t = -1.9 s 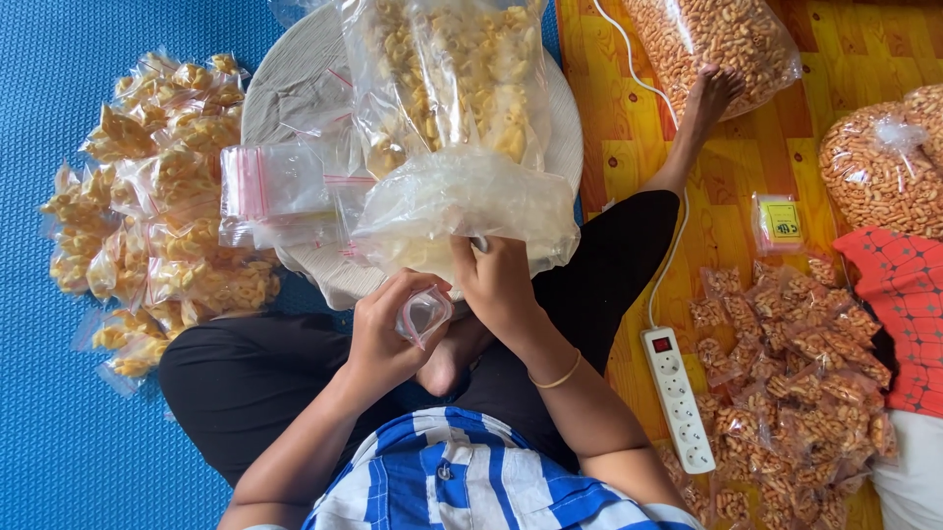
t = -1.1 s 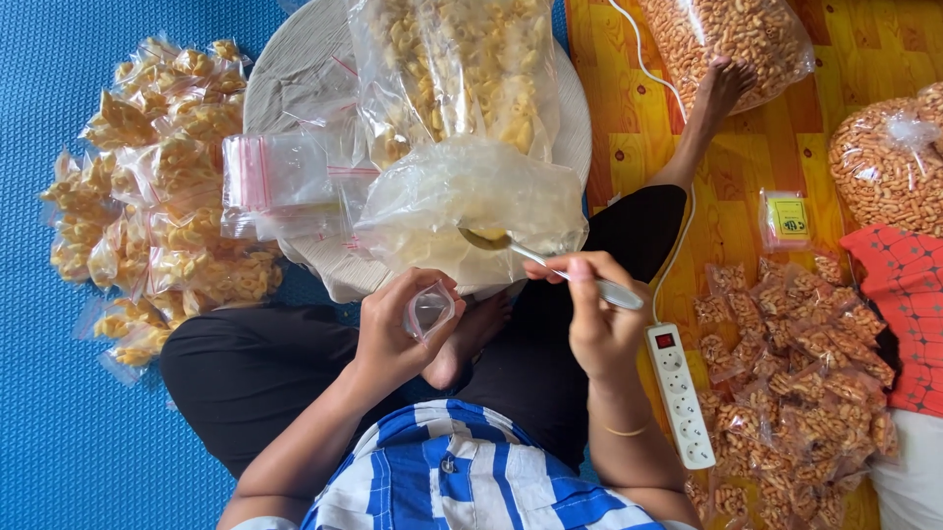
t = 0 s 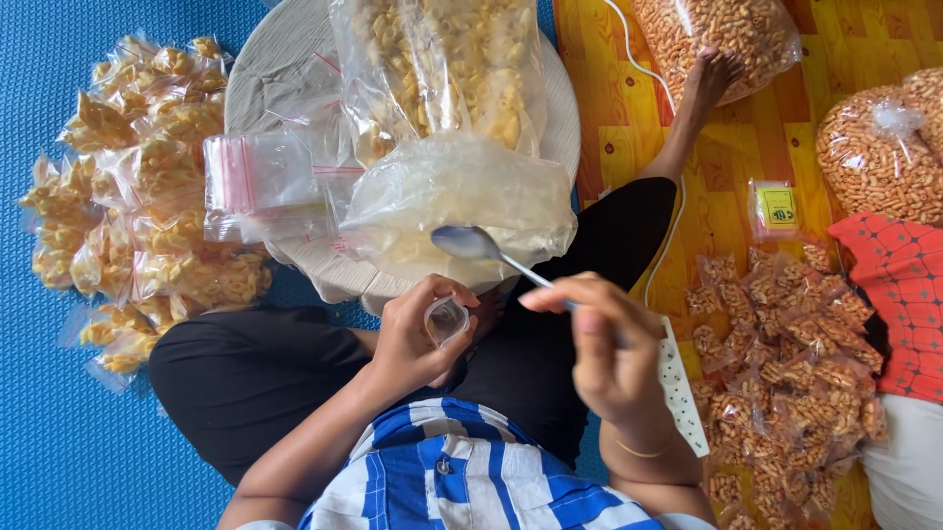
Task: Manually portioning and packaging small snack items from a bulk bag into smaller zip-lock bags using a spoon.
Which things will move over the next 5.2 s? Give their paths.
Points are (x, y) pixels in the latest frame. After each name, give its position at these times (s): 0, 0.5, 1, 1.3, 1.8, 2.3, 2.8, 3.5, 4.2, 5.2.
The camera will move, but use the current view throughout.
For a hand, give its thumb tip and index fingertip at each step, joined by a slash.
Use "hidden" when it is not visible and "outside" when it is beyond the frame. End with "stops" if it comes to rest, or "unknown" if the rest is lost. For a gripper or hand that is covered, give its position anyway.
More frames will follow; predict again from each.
metal spoon: (523, 271) (495, 255) (475, 243) (478, 237) (533, 294) (539, 337) (541, 364) (511, 251) hidden (506, 229)
small clear zip-lock bag: (446, 319) (437, 316) (434, 313) (431, 314) (433, 311) (471, 315) (492, 300) (456, 275) (435, 269) (437, 274)
left hand: (476, 317)/(464, 301) (469, 318)/(454, 295) (462, 318)/(455, 290) (463, 317)/(455, 287) (470, 308)/(451, 283) (498, 324)/(483, 279) (525, 304)/(505, 262) (481, 280)/(473, 254) (461, 265)/(452, 249) (470, 270)/(457, 251)
right hand: (567, 306)/(533, 297) (429, 213)/(443, 223) (464, 232)/(464, 261) (499, 247)/(464, 248) (610, 295)/(555, 324) (557, 370)/(560, 382) (504, 451)/(541, 399) (493, 274)/(497, 262) (471, 212)/(473, 215) (534, 241)/(507, 243)

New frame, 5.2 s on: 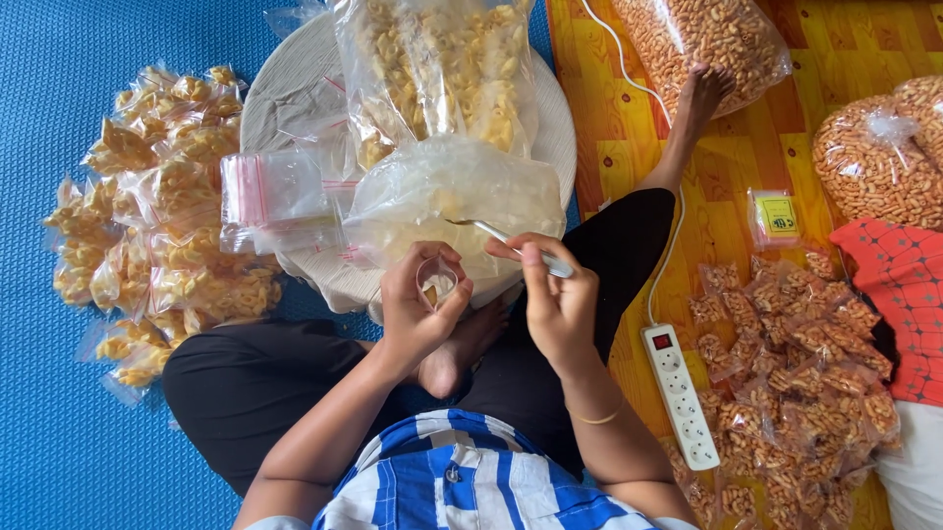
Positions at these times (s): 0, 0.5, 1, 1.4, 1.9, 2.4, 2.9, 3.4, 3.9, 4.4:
metal spoon: (501, 237) (560, 301) (531, 334) (508, 245) (483, 239) (464, 234) (478, 235) (546, 272) (511, 294) (510, 297)
small clear zip-lock bag: (438, 283) (458, 291) (457, 300) (442, 296) (434, 293) (428, 290) (430, 295) (439, 293) (452, 298) (444, 290)
left hand: (469, 278)/(457, 260) (488, 295)/(472, 259) (489, 306)/(477, 267) (479, 290)/(467, 271) (470, 290)/(453, 269) (462, 287)/(446, 271) (461, 291)/(446, 276) (473, 291)/(456, 260) (486, 302)/(468, 261) (480, 300)/(471, 260)
right hand: (527, 247)/(502, 251) (604, 302)/(574, 328) (536, 378)/(526, 355) (501, 267)/(486, 251) (438, 224)/(452, 231) (446, 225)/(454, 255) (495, 235)/(464, 238) (597, 269)/(554, 281) (530, 294)/(511, 321) (530, 355)/(509, 318)

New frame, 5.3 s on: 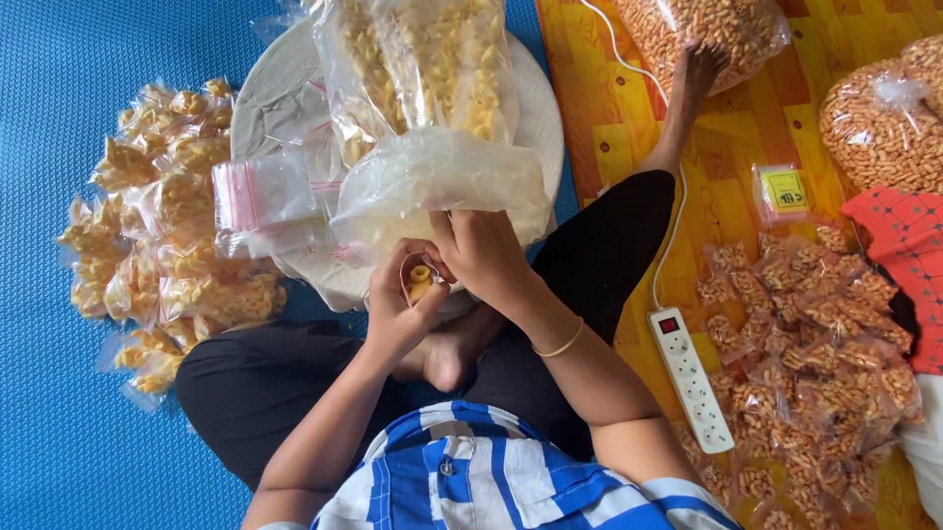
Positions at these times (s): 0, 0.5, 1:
right hand: (432, 209)/(435, 213) (463, 222)/(443, 233) (442, 234)/(443, 218)

